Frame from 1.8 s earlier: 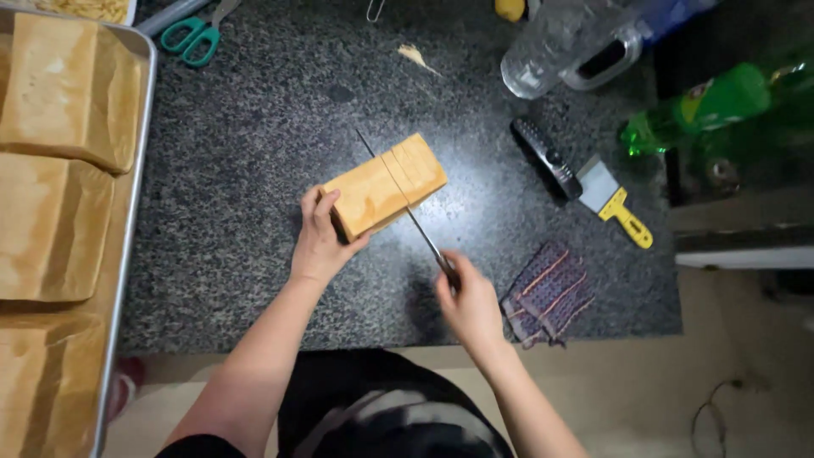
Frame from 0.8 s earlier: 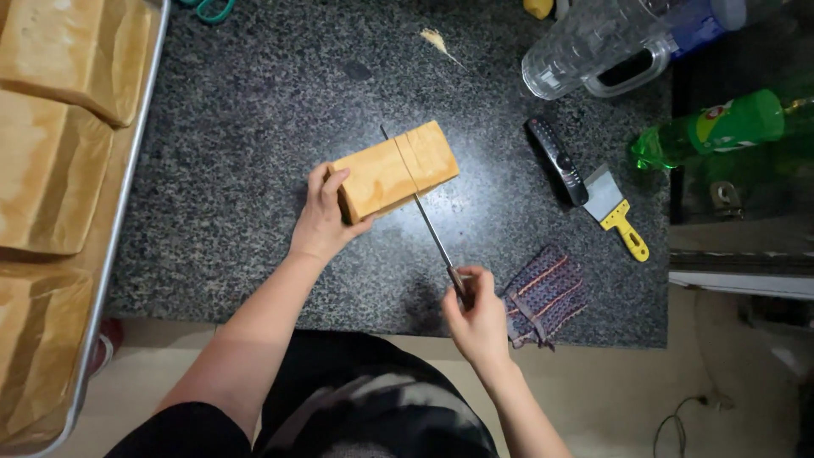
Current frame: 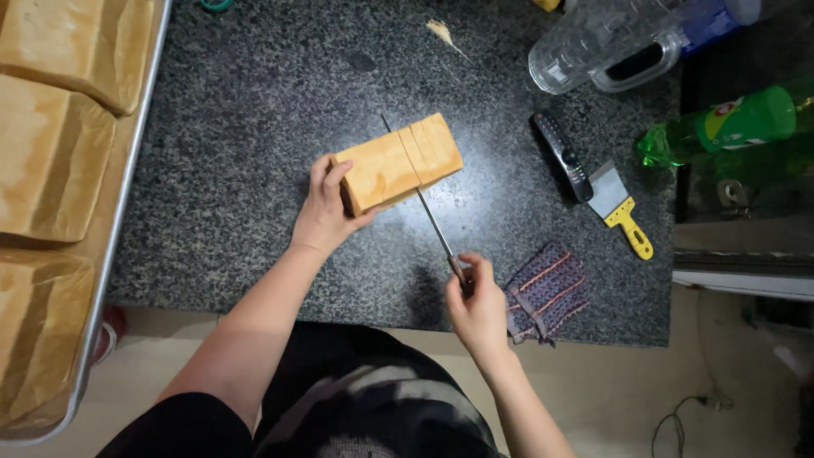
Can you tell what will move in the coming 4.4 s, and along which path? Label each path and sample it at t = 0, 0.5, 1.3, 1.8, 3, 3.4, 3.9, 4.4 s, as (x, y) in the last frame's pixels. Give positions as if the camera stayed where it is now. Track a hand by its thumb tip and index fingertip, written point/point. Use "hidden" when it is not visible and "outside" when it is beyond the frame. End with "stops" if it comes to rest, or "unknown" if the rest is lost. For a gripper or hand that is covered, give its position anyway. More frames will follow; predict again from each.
long bread knife with dark handle: (429, 212) (416, 190) (416, 190) (409, 176) (423, 206) (405, 172) (420, 200) (420, 200)
left hand: (372, 215)/(345, 165) (372, 214)/(343, 164) (375, 214)/(325, 149) (373, 213)/(323, 148) (373, 214)/(330, 151) stops
right hand: (453, 277)/(464, 257) (440, 248)/(446, 233) (440, 249)/(447, 233) (432, 234)/(438, 220) (448, 269)/(454, 250) (427, 228)/(434, 211) (448, 266)/(452, 249) (448, 266)/(452, 248)

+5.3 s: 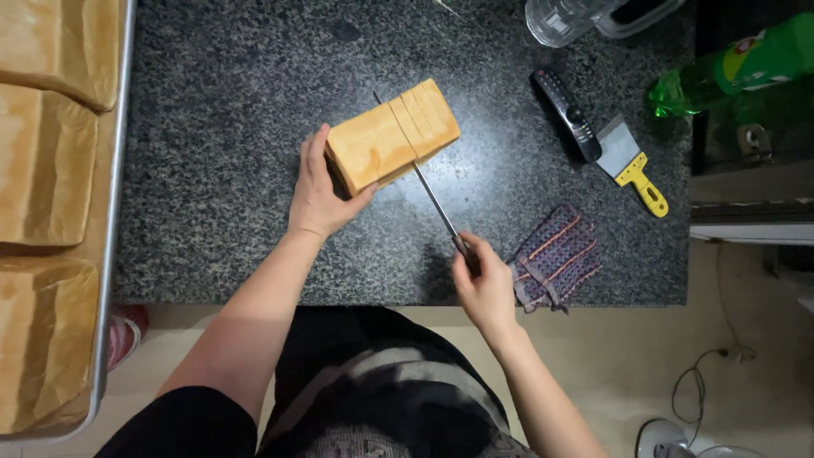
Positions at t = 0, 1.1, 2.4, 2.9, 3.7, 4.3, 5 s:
long bread knife with dark handle: (429, 191) (410, 158) (426, 189) (405, 150) stops
right hand: (457, 253)/(460, 234) (440, 219)/(442, 201) (454, 257)/(458, 238) (434, 214)/(437, 196) (437, 227)/(440, 205) (433, 212)/(435, 196) (436, 220)/(437, 200)

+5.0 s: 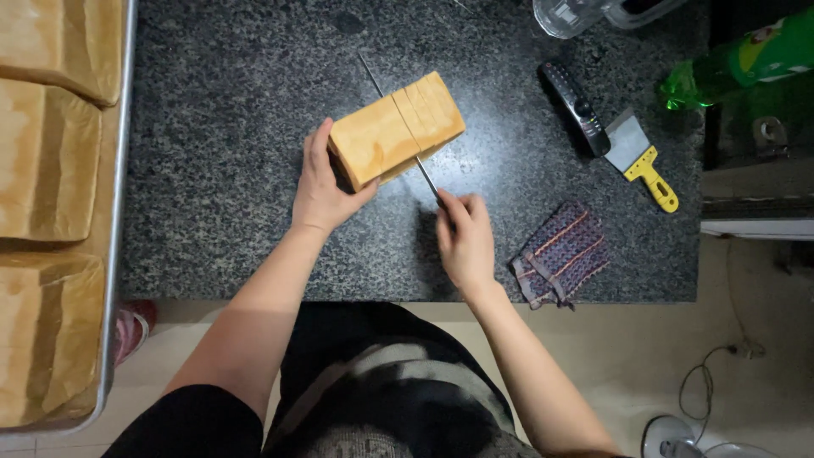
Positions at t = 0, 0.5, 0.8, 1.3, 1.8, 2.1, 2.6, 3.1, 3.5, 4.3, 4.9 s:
long bread knife with dark handle: (412, 148) (432, 189) (409, 146) (430, 184) (414, 153) (418, 154) (411, 161) (421, 179) (421, 179) (425, 189) (412, 167)
right hand: (443, 213)/(443, 194) (462, 259)/(464, 238) (440, 212)/(440, 192) (461, 252)/(462, 233) (441, 213)/(443, 194) (446, 211)/(448, 194) (441, 231)/(442, 204) (452, 248)/(451, 224) (449, 245)/(446, 217) (453, 256)/(452, 230) (441, 232)/(439, 208)

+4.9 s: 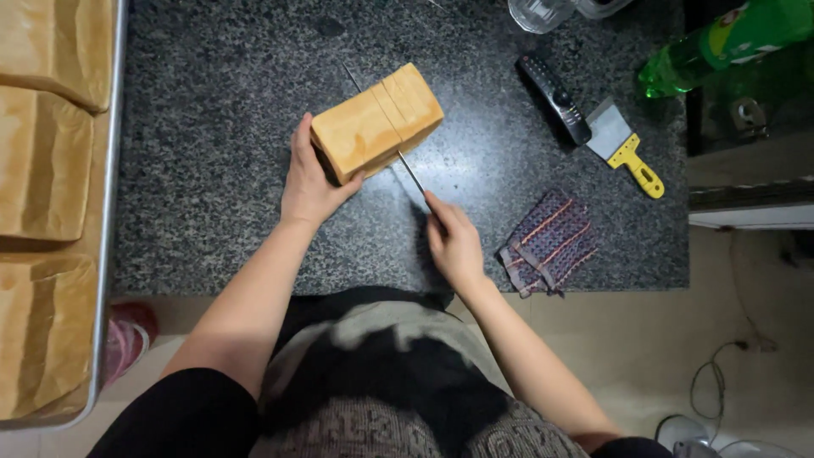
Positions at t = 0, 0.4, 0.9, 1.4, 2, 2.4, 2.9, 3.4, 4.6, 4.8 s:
long bread knife with dark handle: (401, 155) (414, 179) (416, 181) (393, 140) (406, 169) (405, 168) (392, 149) (417, 185) (385, 139) (408, 178)
right hand: (433, 219)/(429, 194) (443, 239)/(440, 215) (448, 246)/(444, 221) (422, 203)/(417, 176) (440, 234)/(436, 209) (439, 231)/(433, 206) (421, 205)/(416, 179) (448, 246)/(444, 220) (417, 201)/(412, 174) (441, 239)/(437, 215)

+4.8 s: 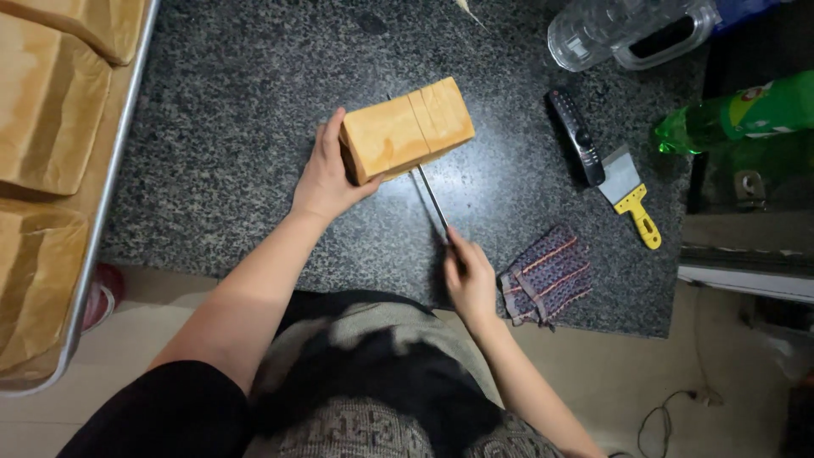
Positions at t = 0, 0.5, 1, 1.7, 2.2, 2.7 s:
long bread knife with dark handle: (429, 188) (412, 144) (436, 197) (435, 200) (412, 150) (416, 157)
right hand: (451, 253)/(452, 229) (432, 200)/(437, 190) (455, 259)/(459, 238) (455, 262)/(454, 238) (434, 215)/(432, 188) (437, 224)/(436, 197)

